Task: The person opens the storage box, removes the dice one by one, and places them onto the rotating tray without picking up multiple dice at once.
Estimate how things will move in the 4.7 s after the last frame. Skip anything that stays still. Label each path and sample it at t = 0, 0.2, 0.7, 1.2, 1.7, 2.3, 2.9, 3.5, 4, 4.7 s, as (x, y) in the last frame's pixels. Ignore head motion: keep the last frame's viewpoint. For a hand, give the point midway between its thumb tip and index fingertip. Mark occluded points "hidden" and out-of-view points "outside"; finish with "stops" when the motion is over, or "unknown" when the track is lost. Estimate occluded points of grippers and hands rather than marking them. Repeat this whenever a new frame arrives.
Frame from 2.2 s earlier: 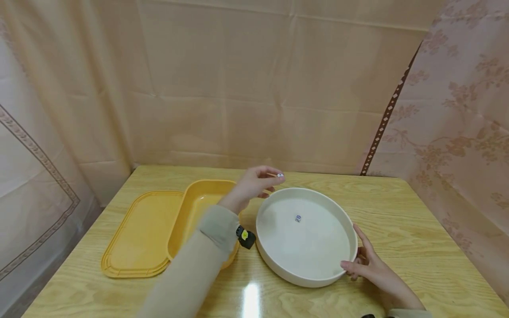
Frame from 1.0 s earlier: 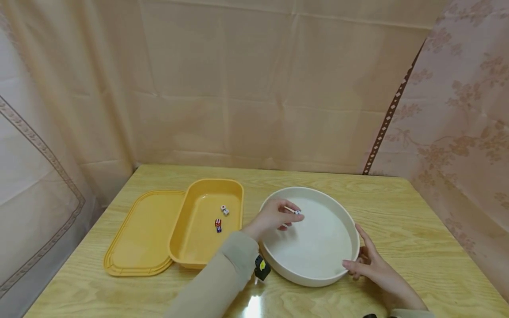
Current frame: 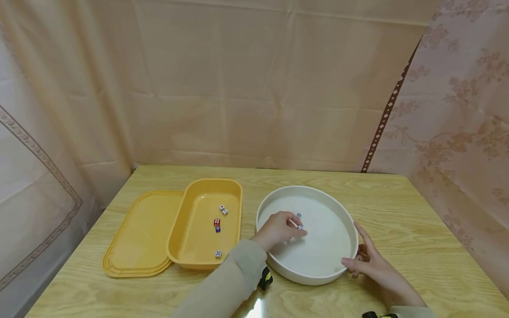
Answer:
white die: (301, 228) (300, 229) (301, 239) stops
left hand: (305, 231) (304, 231) (304, 231) (309, 219) (310, 203) (296, 187) (265, 179) (249, 183) (241, 189) (234, 195)

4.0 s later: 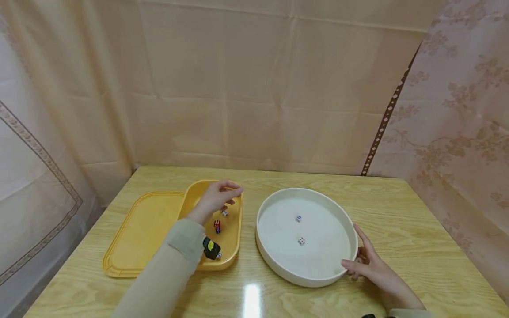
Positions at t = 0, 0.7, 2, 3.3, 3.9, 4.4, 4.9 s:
white die: hidden hidden (223, 209) hidden (222, 193) (237, 181) (255, 180)
left hand: (242, 189) (235, 195) (226, 210) (226, 211) (225, 194) (239, 183) (259, 181)

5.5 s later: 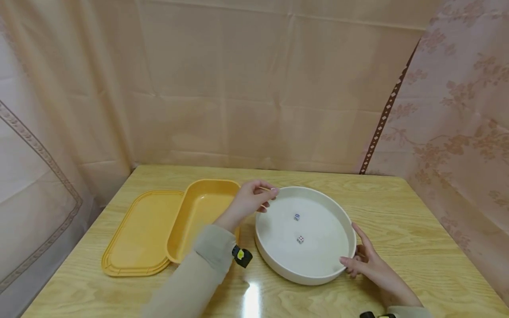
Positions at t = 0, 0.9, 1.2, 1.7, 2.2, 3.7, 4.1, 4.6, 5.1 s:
white die: (274, 189) (285, 206) (285, 215) (285, 220) (282, 221) (277, 227) stops
left hand: (278, 190) (288, 208) (289, 217) (289, 224) (286, 226) (278, 201) (264, 188) (241, 184) (234, 193)

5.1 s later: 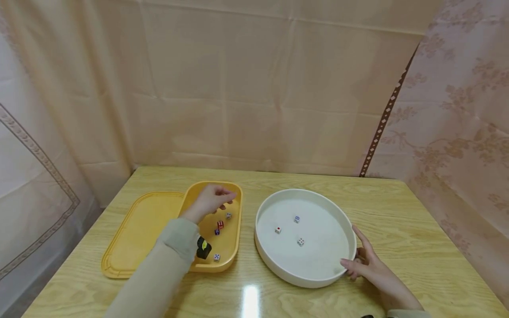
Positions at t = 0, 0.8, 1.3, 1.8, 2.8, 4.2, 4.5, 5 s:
white die: (228, 216) (229, 215) (229, 215) (229, 215) (229, 207) (249, 183) (255, 181) (270, 185)
left hand: (235, 196) (233, 212) (233, 218) (231, 217) (232, 209) (252, 185) (259, 185) (274, 187)

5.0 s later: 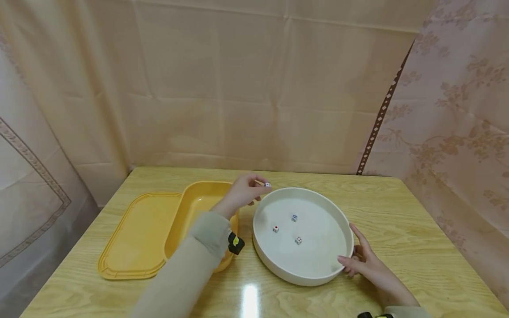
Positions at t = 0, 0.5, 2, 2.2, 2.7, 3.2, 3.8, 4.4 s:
white die: (267, 185) (281, 186) (310, 199) (315, 203) (317, 217) (316, 224) (315, 226) (314, 229)
left hand: (272, 187) (285, 188) (316, 201) (319, 206) (320, 221) (318, 227) (318, 229) (327, 215)

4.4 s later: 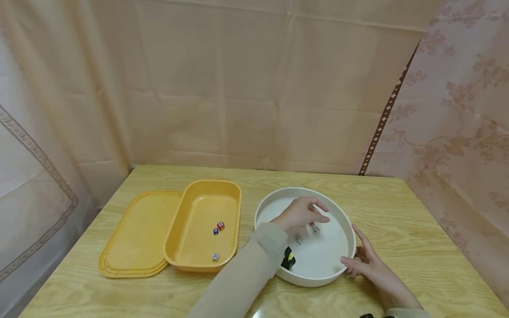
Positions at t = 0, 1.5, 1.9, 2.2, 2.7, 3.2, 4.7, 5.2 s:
red die: (220, 226) (220, 226) (220, 226) (220, 226) (220, 226) (220, 226) (221, 222) (222, 209)
left hand: (329, 216) (300, 174) (274, 174) (254, 176) (237, 187) (225, 201) (222, 226) (223, 212)

